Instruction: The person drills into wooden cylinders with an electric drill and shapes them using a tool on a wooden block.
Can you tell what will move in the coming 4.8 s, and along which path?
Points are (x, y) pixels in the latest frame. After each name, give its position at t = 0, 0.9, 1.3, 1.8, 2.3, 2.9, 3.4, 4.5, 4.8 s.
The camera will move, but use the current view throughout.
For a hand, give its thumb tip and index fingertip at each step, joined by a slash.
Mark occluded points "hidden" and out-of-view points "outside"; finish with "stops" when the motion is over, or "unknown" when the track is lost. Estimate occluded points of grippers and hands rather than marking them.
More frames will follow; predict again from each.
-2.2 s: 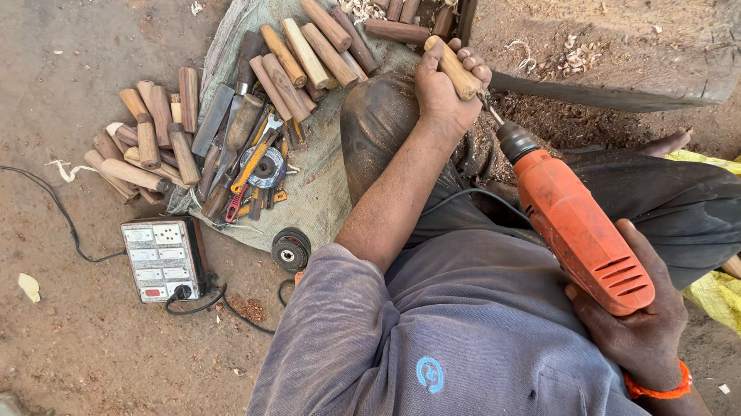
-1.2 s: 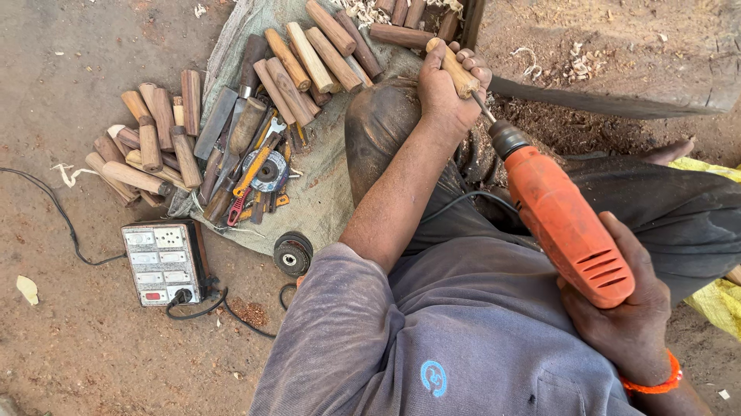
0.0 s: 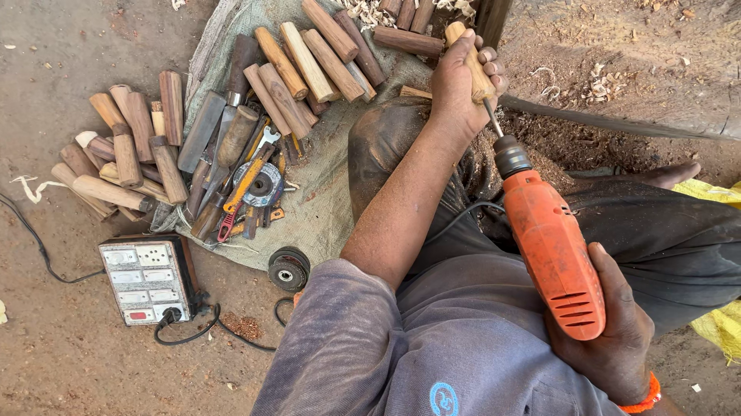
orange electric drill: (549, 243) (532, 237) (574, 247) (544, 235) (545, 225) (551, 225) (573, 286) (615, 294) (612, 289)
light tan wooden cylinder: (470, 62) (478, 65) (473, 77) (466, 73) (461, 69) (464, 72) (493, 109) (543, 131) (542, 131)
left hand: (468, 33)/(476, 44) (484, 42)/(488, 46) (483, 53)/(489, 55) (474, 49)/(473, 54) (472, 45)/(469, 53) (466, 48)/(470, 55) (506, 90)/(503, 93) (562, 123)/(562, 122) (561, 123)/(558, 124)
right hand: (546, 297)/(600, 248) (539, 295)/(578, 239) (563, 303)/(622, 251) (542, 293)/(593, 241) (541, 283)/(590, 228) (544, 283)/(595, 228) (568, 344)/(626, 299) (595, 350)/(665, 306) (593, 345)/(662, 299)

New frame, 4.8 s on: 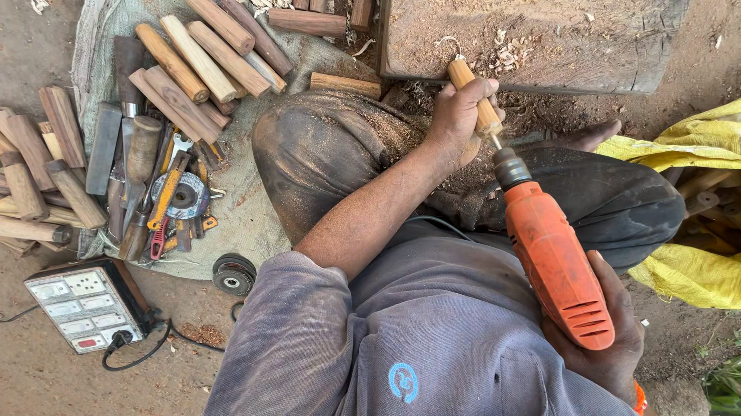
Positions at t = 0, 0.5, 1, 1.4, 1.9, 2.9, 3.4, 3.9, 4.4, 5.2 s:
orange electric drill: (553, 254) (550, 251) (543, 250) (523, 267) (514, 251) (527, 250) (524, 256) (535, 273) (531, 241) (600, 295)
light tan wooden cylinder: (475, 97) (475, 98) (475, 96) (446, 97) (439, 108) (447, 83) (459, 69) (461, 82) (477, 84) (461, 30)
left hand: (492, 86)/(490, 88) (492, 87)/(488, 89) (491, 94)/(488, 93) (472, 90)/(469, 94) (471, 95)/(465, 98) (481, 91)/(477, 92) (488, 78)/(484, 80) (482, 85)/(480, 88) (499, 84)/(498, 81) (492, 72)/(473, 71)
right hand: (540, 311)/(598, 260) (541, 308)/(599, 255) (532, 308)/(583, 259) (515, 322)/(565, 272) (513, 307)/(558, 251) (527, 299)/(569, 245) (518, 311)/(565, 262) (522, 328)/(577, 281) (520, 293)/(573, 250) (576, 346)/(585, 314)

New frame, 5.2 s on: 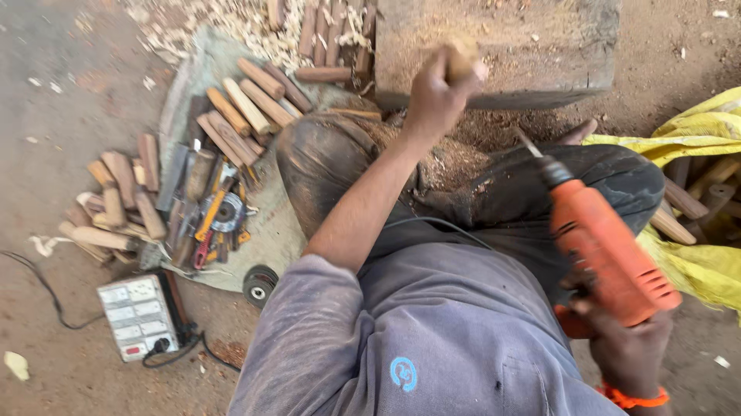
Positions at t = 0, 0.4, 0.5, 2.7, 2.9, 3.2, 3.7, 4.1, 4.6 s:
orange electric drill: (602, 252) (659, 233) (671, 242) hidden hidden (646, 215) (672, 211) (668, 225) (661, 231)
light tan wooden cylinder: (461, 60) (595, 238) (654, 276) (121, 237) (128, 221) stops
brown rough wooden cylinder: (366, 49) (366, 49) (366, 49) (366, 49) (366, 49) (366, 49) (366, 49) (370, 35) (374, 17)
left hand: (473, 65)/(460, 69) (617, 236)/(649, 194) (666, 257)/outside (122, 248)/(129, 234) (143, 202)/(140, 199) (226, 129)/(204, 128) (310, 57)/(300, 54) (370, 25)/(370, 15) (370, 26)/(366, 28)
right hand: (585, 306)/(592, 274) (651, 283)/(647, 245) (648, 282)/(639, 243) unknown

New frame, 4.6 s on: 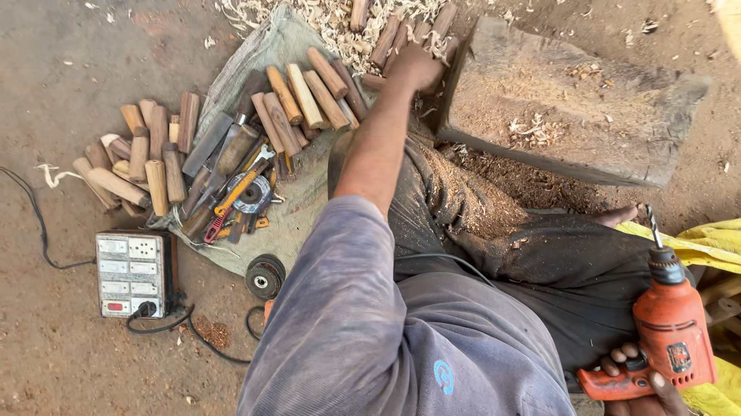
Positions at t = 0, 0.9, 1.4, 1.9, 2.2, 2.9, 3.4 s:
orange electric drill: (671, 329) outside (700, 259) (663, 260) stops
brown rough wooden cylinder: (441, 64) (430, 87) (422, 92) (424, 106) (434, 145) (484, 283) (617, 241)
adze with wooden handle: hidden (575, 369) (575, 369) (575, 369) (575, 369) (571, 380) (605, 393)
left hand: (434, 70)/(429, 71) (431, 121)/(441, 95) (439, 124)/(444, 102) (437, 118)/(443, 107) (459, 166)/(456, 170) (489, 308)/(497, 286) (593, 240)/(616, 228)
right hand: (654, 373)/(642, 348) (713, 331)/(697, 307) (691, 283)/(672, 264) (624, 340)/(638, 341) (533, 375)/(555, 382) (529, 382)/(534, 380) (564, 405)/(571, 397)

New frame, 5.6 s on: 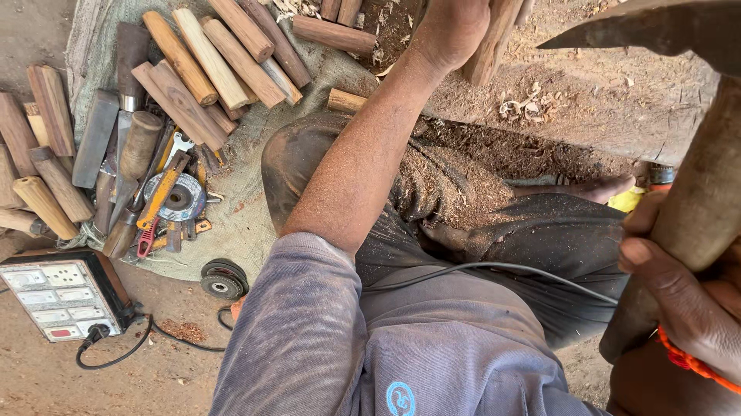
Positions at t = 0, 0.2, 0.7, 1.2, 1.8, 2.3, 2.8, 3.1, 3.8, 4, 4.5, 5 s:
brown rough wooden cylinder: hidden (493, 31) (501, 29) (496, 34) (495, 33) (497, 33) (495, 34) (501, 22) (504, 8) (495, 16) (504, 7) (502, 11)
adze with wooden handle: (700, 162) (600, 132) (613, 128) (665, 171) (588, 135) (574, 137) (568, 138) (579, 132) (633, 132) (659, 137) (586, 127) (587, 120)
right hand: (615, 249)/(717, 181) (582, 206)/(658, 132) (579, 208)/(668, 124) (593, 236)/(699, 173) (566, 206)/(643, 121) (546, 203)/(596, 115) (540, 185)/(593, 108) (548, 183)/(594, 102) (574, 195)/(665, 110) (579, 200)/(686, 113) (561, 185)/(638, 106) (555, 182)/(627, 92)

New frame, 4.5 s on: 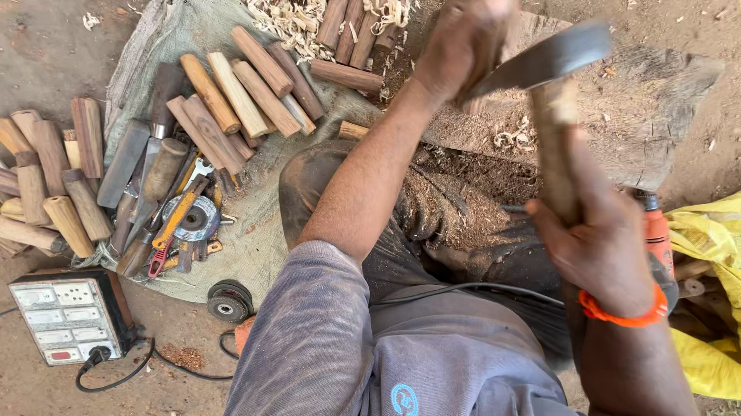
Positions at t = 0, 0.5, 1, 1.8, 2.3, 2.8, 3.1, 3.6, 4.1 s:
adze with wooden handle: (558, 150) (561, 145) (590, 147) (586, 141) (649, 155) (613, 162) (571, 153) (586, 152) (605, 149)
left hand: (485, 12)/(497, 31) (488, 8)/(505, 30) (495, 15)/(503, 31) (494, 15)/(497, 32) (501, 15)/(510, 40) (506, 23)/(517, 39) (507, 21)/(517, 28) (508, 7)/(513, 11) (497, 3)/outside
right hand: (543, 205)/(599, 135) (538, 202)/(589, 124) (550, 209)/(614, 135) (548, 203)/(610, 127) (577, 207)/(660, 139) (566, 217)/(634, 142) (542, 210)/(586, 139) (545, 212)/(595, 142) (556, 208)/(619, 136)

